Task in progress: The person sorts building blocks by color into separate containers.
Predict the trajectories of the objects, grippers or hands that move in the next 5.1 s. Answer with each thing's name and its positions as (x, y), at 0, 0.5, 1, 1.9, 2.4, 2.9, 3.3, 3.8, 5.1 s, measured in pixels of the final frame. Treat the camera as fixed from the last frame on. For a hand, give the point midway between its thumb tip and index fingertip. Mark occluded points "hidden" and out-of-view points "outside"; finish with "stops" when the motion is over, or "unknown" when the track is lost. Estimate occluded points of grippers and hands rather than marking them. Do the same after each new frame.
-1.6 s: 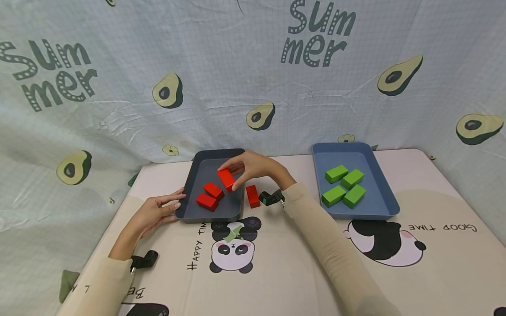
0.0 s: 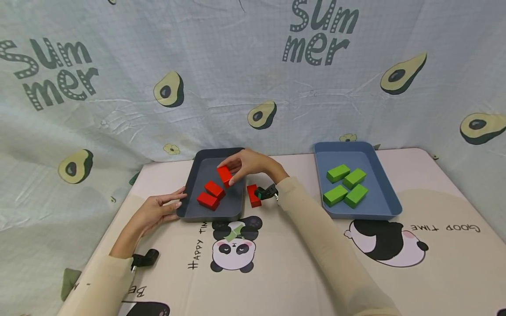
right hand: (221, 176) (219, 179) (218, 179) (216, 183) (219, 181) (217, 181) (219, 182) (224, 173) (251, 195)

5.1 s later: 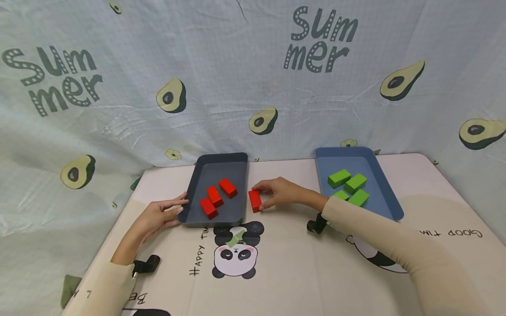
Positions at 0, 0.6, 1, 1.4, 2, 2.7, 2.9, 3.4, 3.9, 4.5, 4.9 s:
red rectangular block: (255, 201) (256, 201) (263, 198) (269, 193) (266, 192) (258, 190) (257, 191) (254, 192) (252, 192) (248, 194) (247, 195)
right hand: (253, 200) (253, 200) (260, 196) (266, 192) (263, 191) (256, 190) (254, 190) (251, 192) (249, 193) (245, 193) (244, 194)

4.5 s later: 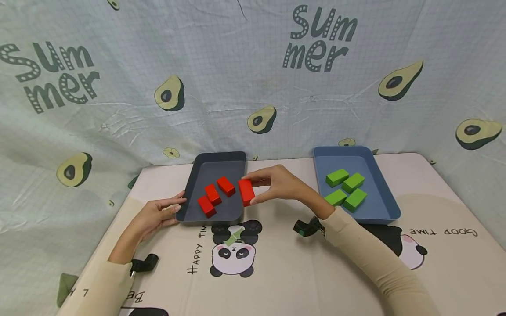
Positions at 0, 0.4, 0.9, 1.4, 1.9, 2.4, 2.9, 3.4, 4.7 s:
red rectangular block: (247, 192) (245, 193) (242, 195) (237, 195) (234, 196) (234, 196) (232, 195) (230, 197) (227, 200)
right hand: (244, 192) (243, 192) (239, 194) (235, 194) (232, 195) (232, 195) (231, 195) (229, 197) (225, 199)

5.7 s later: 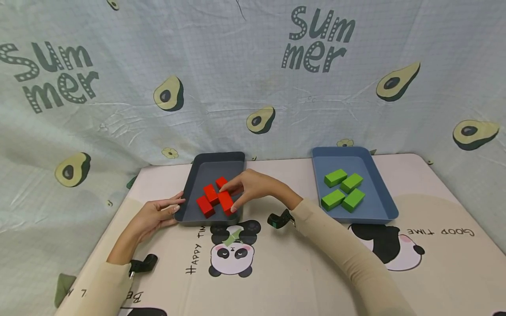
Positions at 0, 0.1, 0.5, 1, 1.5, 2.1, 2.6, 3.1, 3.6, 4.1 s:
right hand: (223, 202) (224, 202) (222, 206) (219, 204) (219, 204) (217, 205) (218, 206) (218, 207) (222, 201) (263, 197)

